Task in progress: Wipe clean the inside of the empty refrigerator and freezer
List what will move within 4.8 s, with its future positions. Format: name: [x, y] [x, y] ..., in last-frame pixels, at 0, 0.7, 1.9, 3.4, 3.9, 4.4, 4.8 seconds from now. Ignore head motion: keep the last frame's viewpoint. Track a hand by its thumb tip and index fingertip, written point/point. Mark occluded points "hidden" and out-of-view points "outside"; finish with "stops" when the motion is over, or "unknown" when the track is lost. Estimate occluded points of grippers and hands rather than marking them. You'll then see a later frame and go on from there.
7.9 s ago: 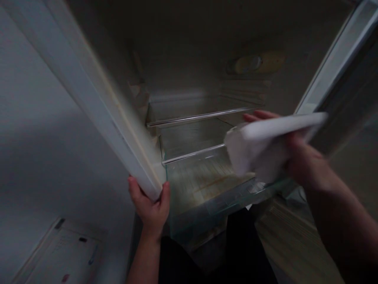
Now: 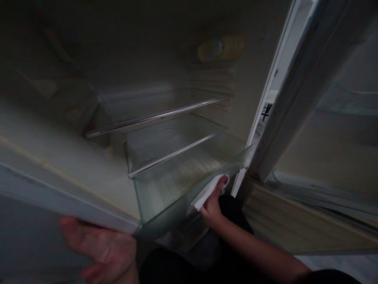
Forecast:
white cleaning cloth: [208, 192] [182, 167] [169, 196] [209, 237] [217, 240] [228, 241] [232, 246]
clear green plastic crisper drawer: [186, 180] [176, 153] stops
left hand: [95, 271]/[67, 213] [121, 247]/[65, 216] [141, 210]/[77, 223] [218, 248]/[210, 238] [222, 242]/[218, 236] unknown
right hand: [192, 201]/[218, 179] [170, 171]/[191, 158] [167, 207]/[171, 187] [222, 241]/[205, 222] unknown

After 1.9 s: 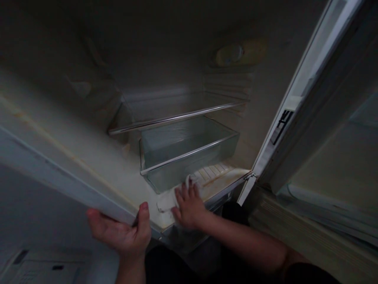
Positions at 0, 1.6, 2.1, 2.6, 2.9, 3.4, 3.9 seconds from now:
white cleaning cloth: [176, 196] [213, 244] [220, 248] [232, 252] [236, 258] [253, 221] [248, 220]
left hand: [150, 207]/[94, 212] [221, 257]/[213, 245] [225, 252]/[221, 245] unknown
right hand: [173, 207]/[179, 187] [227, 252]/[209, 228] unknown

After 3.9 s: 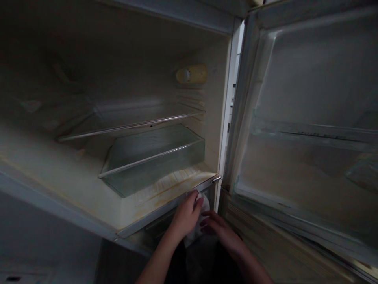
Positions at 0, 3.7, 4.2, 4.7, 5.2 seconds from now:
white cleaning cloth: [198, 219] hidden hidden [291, 126] [283, 138]
left hand: [201, 197]/[202, 201] [234, 234]/[241, 228] [236, 242]/[246, 236] [275, 217]/[260, 198] [279, 228]/[260, 200]

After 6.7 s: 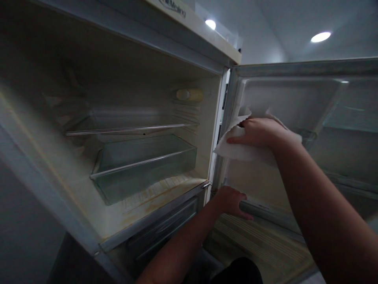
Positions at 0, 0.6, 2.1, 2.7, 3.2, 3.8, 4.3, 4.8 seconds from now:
left hand: [254, 223]/[245, 201] [244, 223]/[239, 206] [247, 223]/[242, 203] stops
right hand: [227, 141]/[238, 131] [224, 143]/[230, 133] [225, 142]/[236, 133] [224, 141]/[236, 133] [224, 142]/[237, 134] [222, 142]/[237, 135] [228, 144]/[237, 134] [233, 133]/[234, 124]

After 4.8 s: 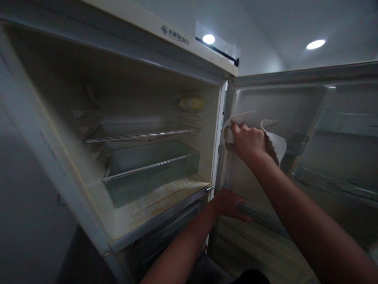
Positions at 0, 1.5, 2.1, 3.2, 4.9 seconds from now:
white cleaning cloth: [254, 136] [257, 135] [255, 138] [275, 140] [301, 74]
right hand: [233, 136]/[234, 128] [239, 144]/[237, 137] [238, 143]/[237, 136] [257, 139]/[260, 132] [252, 115]/[252, 90]

